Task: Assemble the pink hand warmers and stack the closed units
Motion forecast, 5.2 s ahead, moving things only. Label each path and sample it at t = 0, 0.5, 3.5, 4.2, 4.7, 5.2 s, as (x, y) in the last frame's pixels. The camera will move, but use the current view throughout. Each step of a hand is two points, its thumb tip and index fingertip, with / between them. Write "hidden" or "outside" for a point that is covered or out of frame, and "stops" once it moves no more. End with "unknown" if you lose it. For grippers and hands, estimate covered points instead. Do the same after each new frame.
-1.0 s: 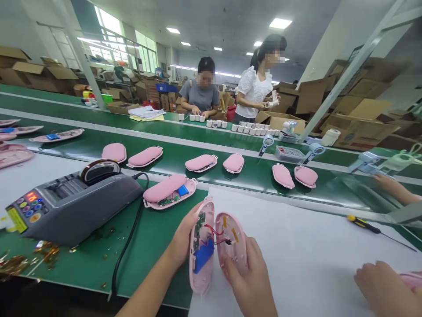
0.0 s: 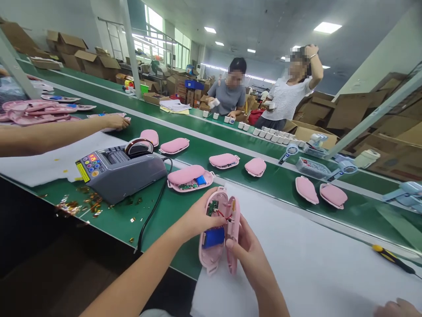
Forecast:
pink hand warmer: (220, 231) (224, 230) (256, 246) (240, 228) (239, 233) (243, 228)
left hand: (227, 218)/(224, 191) (220, 219)/(224, 186) (243, 202)/(263, 242) (224, 228)/(229, 223) (223, 234)/(235, 227) (227, 212)/(234, 210)

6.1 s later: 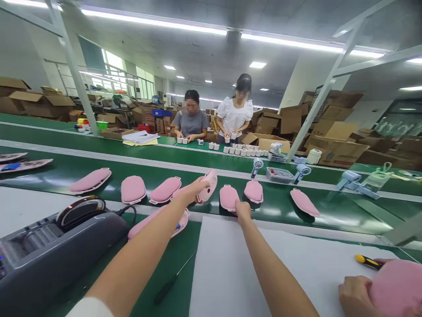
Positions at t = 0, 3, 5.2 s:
pink hand warmer: (207, 186) (238, 211) (238, 211)
pink hand warmer: (229, 198) outside outside
black screwdriver: (171, 282) (199, 230) hidden
left hand: (213, 186)/(210, 184) outside outside
right hand: (235, 195)/(236, 196) (187, 240)/(187, 238) unknown

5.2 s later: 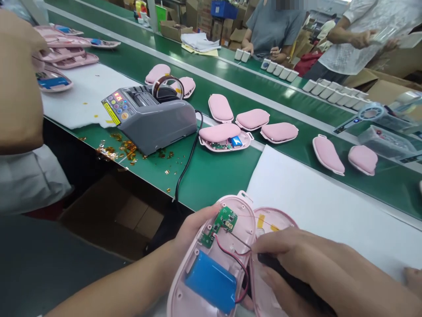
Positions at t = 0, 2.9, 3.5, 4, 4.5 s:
pink hand warmer: (228, 260) (251, 204) (262, 213) (258, 215) (255, 213)
left hand: (221, 206)/(251, 253) (253, 180)/(256, 164) (272, 180)/(267, 168) (264, 178)/(277, 186) (259, 168)/(274, 190)

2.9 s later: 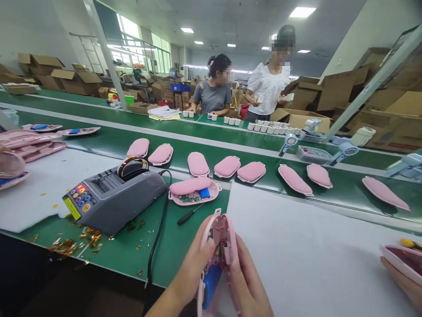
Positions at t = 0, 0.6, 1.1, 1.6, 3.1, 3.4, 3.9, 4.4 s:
pink hand warmer: (219, 264) (234, 268) (233, 271) (229, 270) (240, 273) (244, 269) (242, 263) (243, 268)
left hand: (212, 238)/(217, 217) (229, 232)/(230, 215) (227, 228)/(241, 231) (221, 220)/(239, 237) (232, 227)/(241, 222) (234, 226)/(242, 219) (232, 218)/(247, 225) (230, 216)/(251, 241)
right hand: (234, 257)/(230, 232) (256, 253)/(252, 233) (255, 273)/(235, 262) (267, 284)/(244, 278) (240, 246)/(244, 247) (242, 245)/(247, 247) (244, 236)/(244, 238) (244, 237)/(244, 248)

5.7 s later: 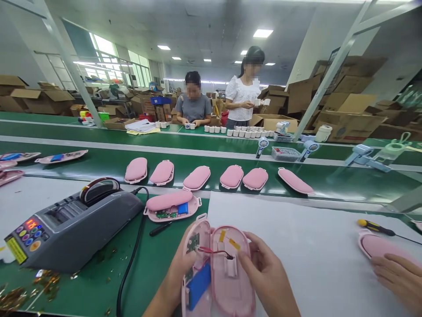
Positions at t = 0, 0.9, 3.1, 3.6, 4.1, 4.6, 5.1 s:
pink hand warmer: (216, 269) (200, 267) (201, 256) (209, 280) (189, 303) (197, 312) (206, 243)
left hand: (199, 245)/(204, 220) (199, 235)/(198, 225) (208, 244)/(198, 212) (199, 279)/(210, 239) unknown
right hand: (241, 250)/(241, 236) (213, 305)/(216, 254) (205, 259)/(200, 244) unknown

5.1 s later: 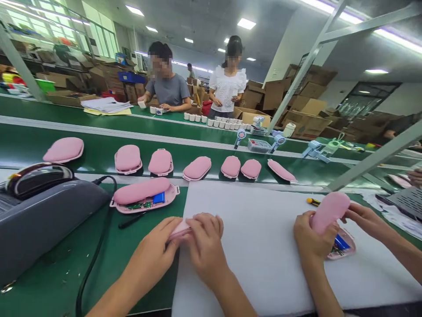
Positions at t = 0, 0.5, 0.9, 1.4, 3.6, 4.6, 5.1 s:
pink hand warmer: (183, 229) (188, 214) (190, 215) (192, 208) (213, 161) stops
pink hand warmer: (231, 166) (231, 166) (231, 166) (231, 166) (240, 208) (216, 234) (216, 234)
pink hand warmer: (160, 162) (160, 162) (160, 162) (160, 162) (182, 159) (176, 249) (174, 245)
left hand: (178, 233)/(184, 222) (173, 213)/(183, 208) (182, 219)/(185, 211) (184, 207)/(190, 205) (191, 160)/(183, 152) (164, 239)/(166, 222) (126, 232)/(135, 226)
right hand: (199, 225)/(193, 220) (200, 215)/(192, 210) (201, 218)/(195, 210) (204, 211)/(195, 206) (227, 220)/(239, 211) (185, 253)/(175, 247) (155, 220)/(144, 183)

